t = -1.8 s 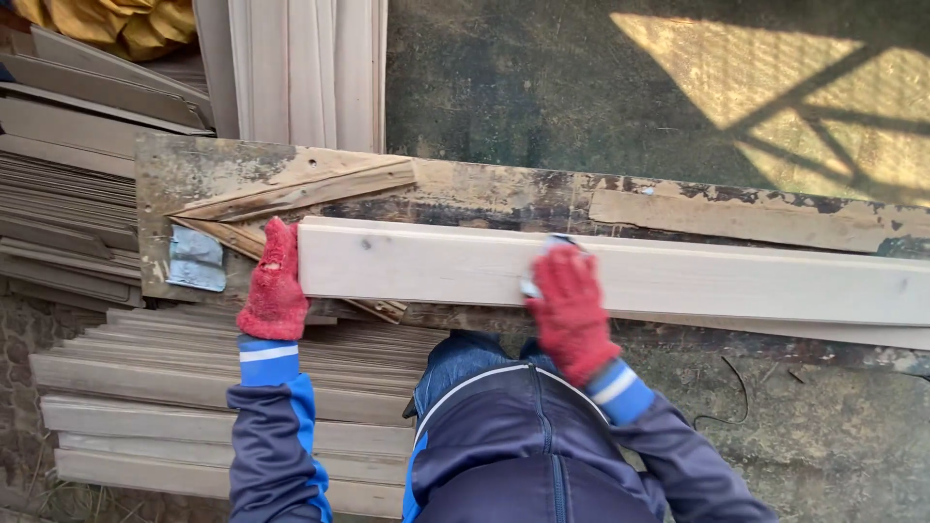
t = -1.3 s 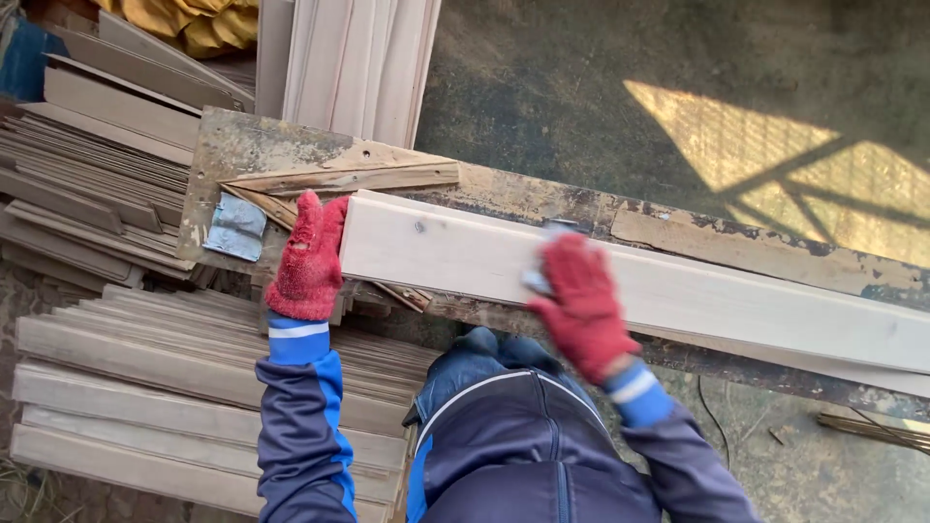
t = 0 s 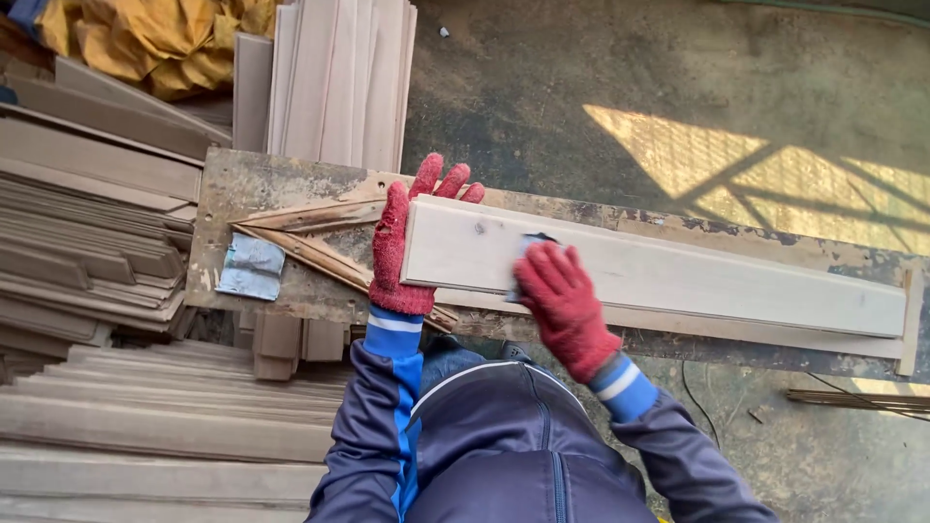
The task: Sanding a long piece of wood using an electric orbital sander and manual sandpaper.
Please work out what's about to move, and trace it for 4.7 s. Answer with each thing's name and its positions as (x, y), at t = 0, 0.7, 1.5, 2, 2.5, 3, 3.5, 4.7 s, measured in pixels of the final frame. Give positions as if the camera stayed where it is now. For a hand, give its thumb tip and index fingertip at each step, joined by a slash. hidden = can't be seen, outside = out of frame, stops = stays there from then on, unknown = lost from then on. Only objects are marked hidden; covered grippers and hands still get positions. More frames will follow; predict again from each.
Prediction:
long pale wooden plank: (654, 279) (657, 269) (664, 259) (691, 263) (692, 269) (666, 266) (658, 276) (656, 293)
folded light-blue sandpaper: (526, 266) (431, 248) (474, 248) (612, 272) (629, 280) (414, 256) (465, 245) (554, 262)
left hand: (393, 188)/(433, 161) (384, 184)/(432, 158) (372, 176)/(427, 172) (386, 171)/(439, 171) (379, 181)/(435, 180) (377, 186)/(426, 169) (378, 207)/(424, 185) (346, 230)/(389, 232)
right hand: (514, 300)/(515, 265) (414, 280)/(412, 244) (456, 287)/(452, 251) (589, 299)/(592, 273) (607, 311)/(609, 282) (404, 294)/(397, 255) (455, 274)/(455, 236) (544, 281)/(544, 251)

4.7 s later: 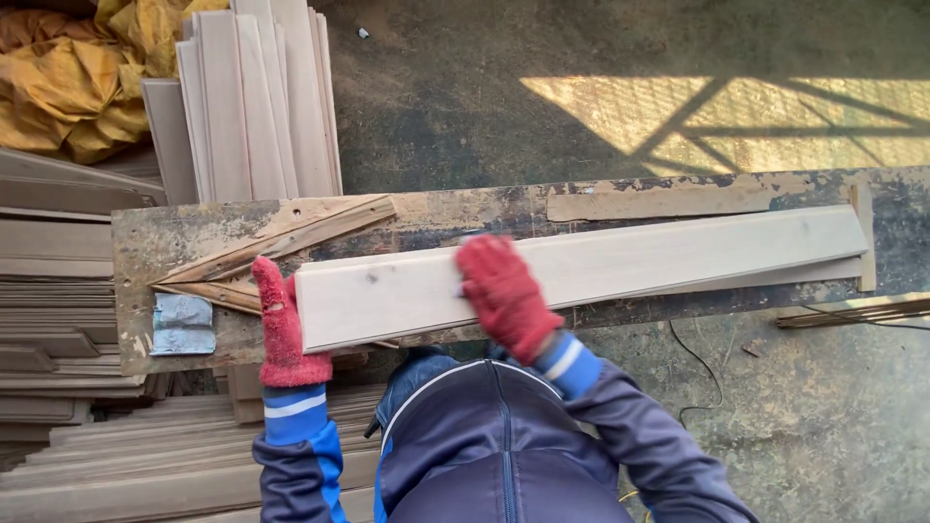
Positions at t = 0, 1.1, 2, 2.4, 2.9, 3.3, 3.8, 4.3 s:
long pale wooden plank: (589, 267) (582, 266) (580, 267) (594, 260) (579, 256) (585, 256) (576, 245) (605, 242)
folded light-blue sandpaper: (468, 263) (411, 261) (473, 257) (428, 290) (451, 285) (401, 290) (496, 265) (481, 281)
left hand: (254, 277)/(307, 265) (348, 324)/(318, 287) (345, 331)/(315, 294) (314, 308)/(298, 285) (314, 342)/(317, 294) (313, 345)/(306, 297) (283, 291)/(286, 280) (304, 301)/(291, 282)
right hand: (462, 285)/(455, 255) (407, 290)/(402, 269) (479, 278)/(469, 270) (429, 353)/(420, 307) (446, 319)/(441, 285) (400, 324)/(393, 291) (486, 297)/(487, 262) (471, 313)/(473, 281)

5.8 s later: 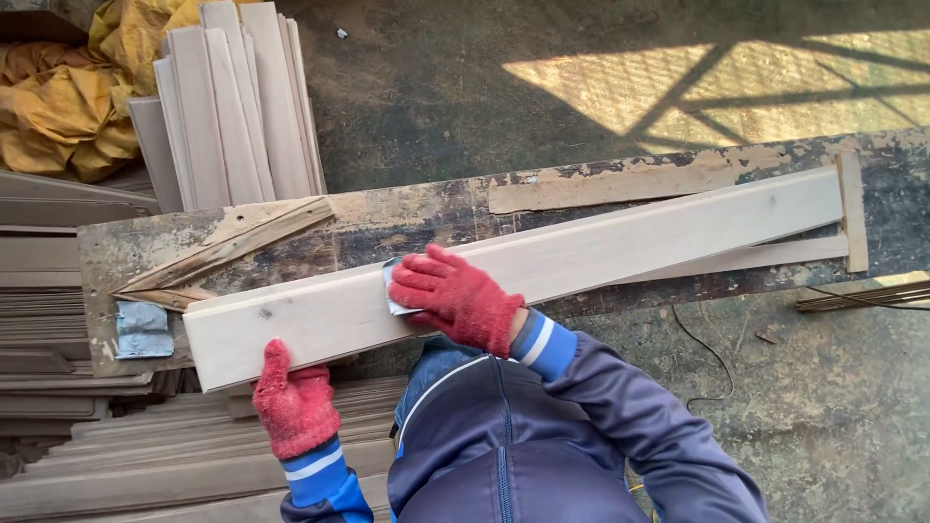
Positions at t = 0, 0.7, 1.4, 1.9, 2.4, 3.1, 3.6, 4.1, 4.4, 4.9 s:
long pale wooden plank: (535, 264) (517, 278) (511, 271) (498, 279) (493, 290) (481, 294) (491, 281) (497, 277) (478, 296) (504, 286)
folded light-blue sandpaper: (403, 285) (558, 236) (632, 207) (567, 222) (554, 225) (447, 258) (225, 312) (217, 311) (401, 263) (525, 234)
left hand: (275, 351)/(274, 332) (271, 356)/(260, 345) (273, 343)/(265, 324) (270, 349)/(258, 338) (277, 360)/(264, 354) (291, 355)/(276, 351) (325, 347)/(301, 342) (324, 344)/(309, 339) (316, 353)/(290, 345) (298, 363)/(279, 349)
right hand: (416, 320)/(390, 287) (563, 263)/(553, 238) (629, 229)/(628, 207) (564, 253)/(570, 241) (555, 246)/(553, 236) (450, 275)/(449, 269) (234, 334)/(235, 322) (222, 332)/(228, 321) (398, 287)/(399, 280) (525, 254)/(523, 246)

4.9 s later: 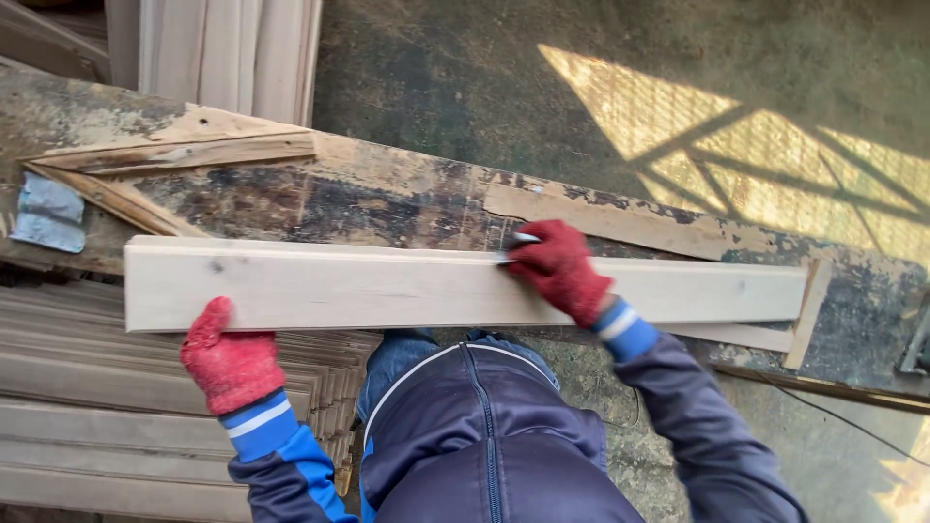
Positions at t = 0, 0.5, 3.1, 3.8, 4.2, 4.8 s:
long pale wooden plank: (472, 289) (482, 292) hidden (464, 305) (448, 323) (445, 317)
folded light-blue sandpaper: (513, 248) (659, 260) (625, 275) (526, 345) (432, 360) (292, 370)
right hand: (506, 268)/(507, 260) (647, 275)/(644, 268) (619, 285)/(625, 283) (516, 376)/(524, 359) (430, 384)/(422, 362) (322, 376)/(283, 373)

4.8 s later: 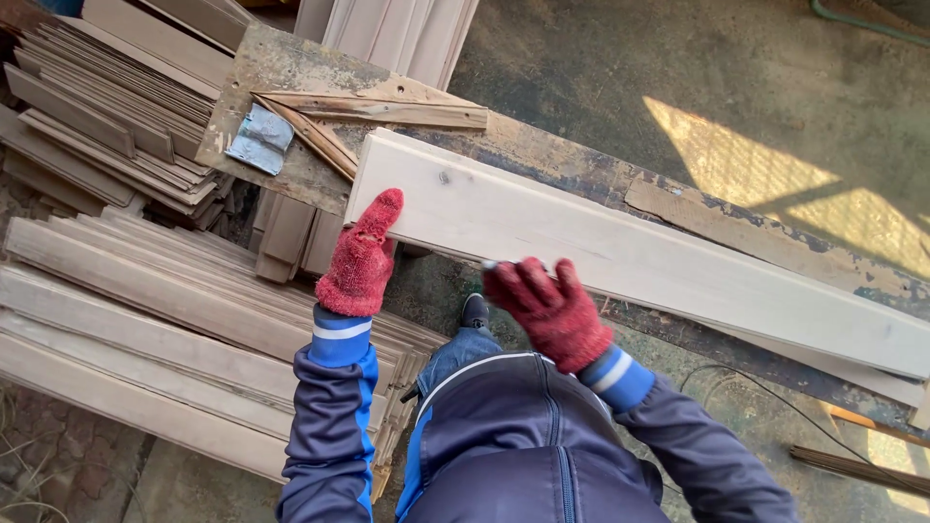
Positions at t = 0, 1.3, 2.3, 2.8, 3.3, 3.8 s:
long pale wooden plank: (632, 260) (633, 280) (596, 261) (598, 261) (621, 262) (616, 261)
folded light-blue sandpaper: (497, 275) (704, 311) (617, 288) (671, 297) (581, 278) (546, 270)
left hand: (392, 239)/(402, 194) (392, 218)/(390, 230) (540, 204)/(501, 178) (535, 204)/(504, 178) (528, 205)/(502, 177) (528, 208)/(505, 179)
right hand: (522, 285)/(488, 276) (677, 335)/(691, 308) (607, 306)/(612, 262) (659, 314)/(667, 276) (574, 297)/(580, 255) (549, 294)/(554, 253)

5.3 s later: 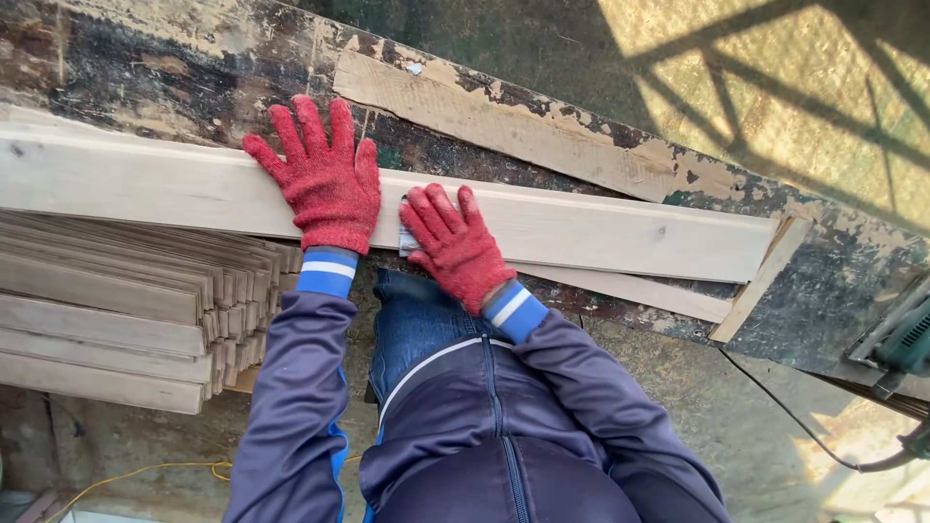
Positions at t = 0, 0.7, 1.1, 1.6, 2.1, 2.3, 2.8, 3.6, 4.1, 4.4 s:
long pale wooden plank: (378, 206) (391, 209) (392, 205) (405, 206) (428, 215) (434, 221) (455, 222) (512, 242) (525, 238) (531, 236)
folded light-blue sandpaper: (411, 230) (466, 234) (515, 240) (641, 254) (654, 258) (697, 269) (670, 266) (674, 280) (677, 289) (577, 271)
left hand: (371, 141)/(338, 97) (373, 141)/(340, 101) (375, 141)/(340, 102) (376, 143)/(343, 95) (376, 153)/(341, 104) (432, 219)/(393, 139) (410, 259)/(449, 189) (540, 214)/(519, 152) (540, 205)/(522, 147) (541, 204)/(528, 147)
right hand: (417, 256)/(412, 202) (453, 265)/(456, 210) (500, 265)/(512, 216) (613, 275)/(638, 226) (626, 280)/(654, 232) (669, 285)/(704, 250) (626, 284)/(684, 253) (632, 267)/(664, 232) (658, 298)/(670, 273) (574, 283)/(581, 255)

